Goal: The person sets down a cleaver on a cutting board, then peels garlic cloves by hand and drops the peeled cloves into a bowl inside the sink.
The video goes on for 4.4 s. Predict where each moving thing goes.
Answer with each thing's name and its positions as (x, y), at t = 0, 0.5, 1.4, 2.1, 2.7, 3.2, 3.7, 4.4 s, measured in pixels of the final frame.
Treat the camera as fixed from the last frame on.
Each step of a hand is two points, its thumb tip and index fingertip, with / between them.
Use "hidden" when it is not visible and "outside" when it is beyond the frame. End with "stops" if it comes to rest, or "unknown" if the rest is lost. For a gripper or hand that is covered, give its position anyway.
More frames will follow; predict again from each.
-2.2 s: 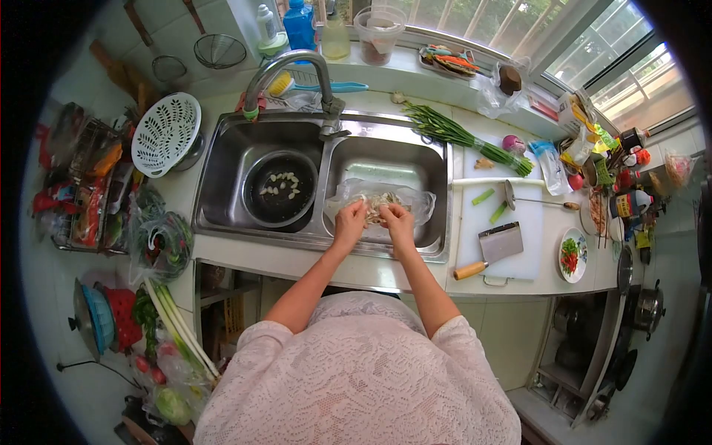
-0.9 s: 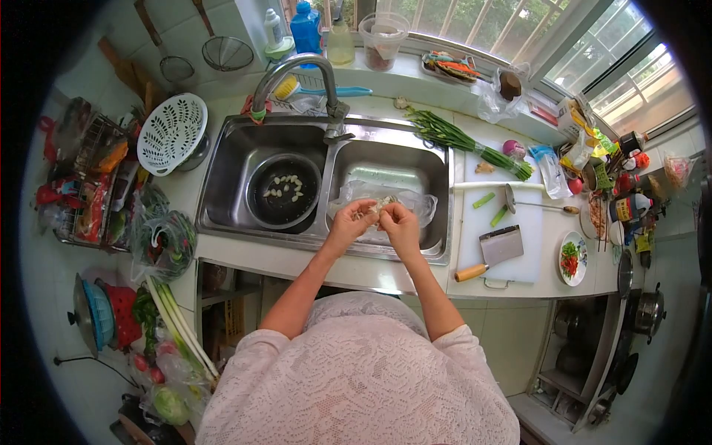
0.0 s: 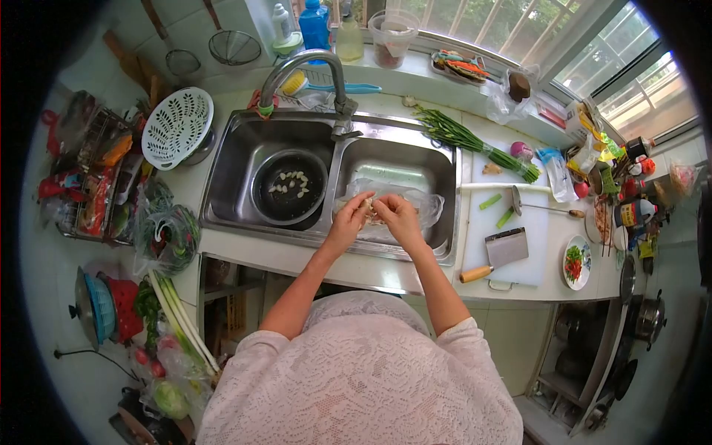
garlic clove: (370, 200) (374, 207) (358, 197) (370, 207) (371, 204) (366, 204) (370, 220) (373, 218)
left hand: (365, 208)/(373, 196) (371, 211)/(375, 200) (357, 196)/(365, 191) (370, 214)/(370, 201) (371, 210)/(372, 202) (361, 206)/(372, 202) (368, 218)/(377, 223) (367, 216)/(378, 229)
right hand: (377, 204)/(375, 207) (379, 207)/(375, 209) (392, 204)/(392, 205) (380, 212)/(378, 208) (385, 205)/(386, 202) (394, 203)/(396, 202) (379, 221)/(380, 216) (383, 221)/(385, 218)

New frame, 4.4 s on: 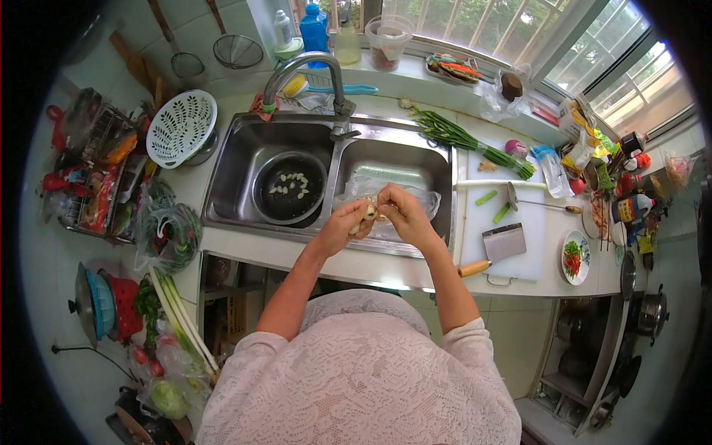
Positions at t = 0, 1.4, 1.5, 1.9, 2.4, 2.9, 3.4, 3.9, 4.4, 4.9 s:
garlic clove: (370, 208) (360, 196) (364, 197) (366, 201) (364, 192) (366, 192) (370, 193) (372, 196) (362, 195) (368, 196)
left hand: (365, 205)/(376, 218) (352, 190)/(365, 191) (358, 193)/(364, 191) (364, 195)/(368, 196) (367, 198)/(369, 186) (368, 200)/(372, 185) (370, 199)/(374, 184) (365, 196)/(373, 197) (351, 191)/(360, 199) (359, 190)/(360, 200)
right hand: (380, 210)/(382, 208) (369, 199)/(368, 204) (371, 201)/(372, 204) (373, 202)/(376, 204) (385, 191)/(382, 191) (376, 199)/(378, 192) (378, 201)/(380, 196) (382, 202)/(385, 199) (397, 196)/(396, 192) (385, 198)/(383, 195)

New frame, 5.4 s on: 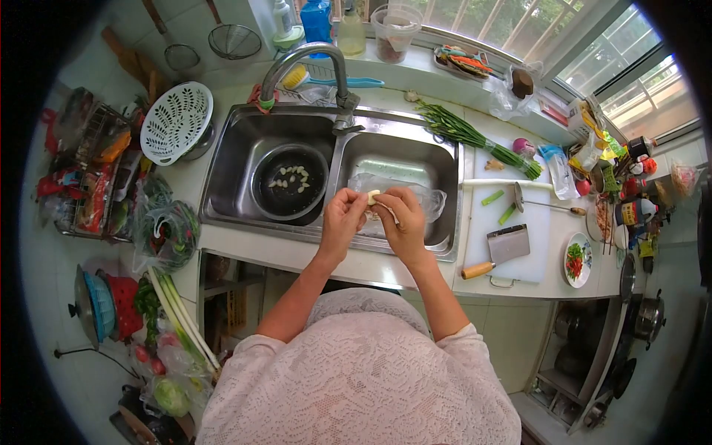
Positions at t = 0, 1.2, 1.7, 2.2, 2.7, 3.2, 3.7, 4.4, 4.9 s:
garlic clove: (373, 196) (372, 197) (370, 198) (367, 197) (369, 201) (377, 204) (284, 173) hidden hidden
garlic clove: hidden hidden hidden (352, 221) (352, 222) (340, 216) (300, 211) (356, 198) (377, 196)
left hand: (364, 196)/(366, 203) (365, 199)/(363, 204) (362, 197)/(369, 196) (361, 194)/(373, 197) (360, 195)/(370, 197) (332, 205)/(339, 204) (293, 212)/(294, 204) (349, 194)/(358, 201) (378, 197)/(373, 209)
right hand: (379, 208)/(380, 199) (381, 205)/(382, 200) (379, 204)/(382, 203) (395, 200)/(397, 199) (378, 201)/(379, 197) (373, 203)/(373, 203) (307, 187)/(307, 175) (361, 204)/(362, 195) (382, 205)/(379, 205)

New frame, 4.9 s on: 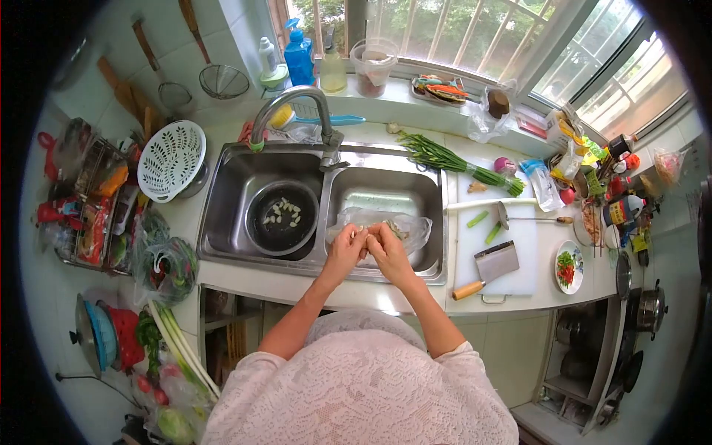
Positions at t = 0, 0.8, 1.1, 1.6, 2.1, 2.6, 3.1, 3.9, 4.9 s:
left hand: (364, 230)/(361, 241) (357, 222)/(364, 223) (369, 225)/(374, 227) (360, 223)/(367, 228) (359, 226)/(366, 231) (354, 224)/(362, 232) (357, 228)/(367, 235) (353, 224)/(366, 232) (363, 228)/(373, 234)
right hand: (369, 237)/(367, 237) (386, 221)/(377, 219) (373, 232)/(368, 221) (374, 233)/(370, 227) (374, 234)/(370, 229) (372, 235)/(368, 234) (371, 238)/(371, 234) (370, 239)/(366, 233) (379, 235)/(376, 233)

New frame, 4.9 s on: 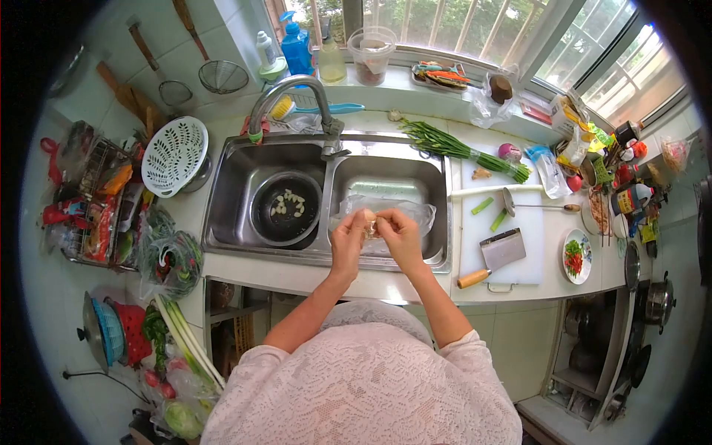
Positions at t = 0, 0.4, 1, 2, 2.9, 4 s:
garlic clove: (369, 217) (368, 218) (351, 212) (360, 224) (354, 218) (358, 218)
left hand: (362, 214)/(373, 220) (370, 220)/(373, 214) (350, 213)/(355, 210) (357, 224)/(357, 216) (350, 218)/(360, 211) (361, 222)/(360, 208)
right hand: (378, 221)/(376, 219) (379, 220)/(374, 221) (385, 213)/(385, 213) (368, 222)/(365, 221) stops

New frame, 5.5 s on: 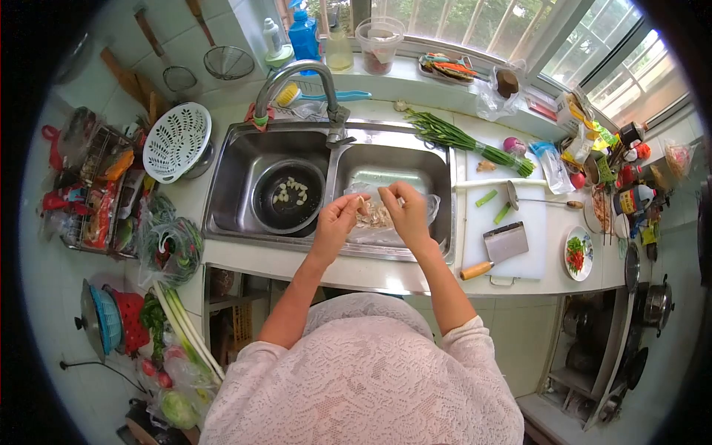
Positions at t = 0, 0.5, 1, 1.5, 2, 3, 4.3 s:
garlic clove: (364, 201) (363, 203) (360, 196) (364, 200) (364, 201) (348, 192) (367, 204)
left hand: (358, 201)/(369, 198) (362, 207)/(365, 199) (356, 197)/(360, 187) (363, 203)/(365, 194) (361, 204)/(363, 194) (348, 190)/(351, 190) (365, 204)/(369, 203)
right hand: (382, 197)/(386, 193) (370, 204)/(372, 202) (362, 213)/(365, 209) (373, 201)/(374, 198) (374, 199)/(375, 197) (381, 194)/(384, 188) (376, 209)/(377, 207)

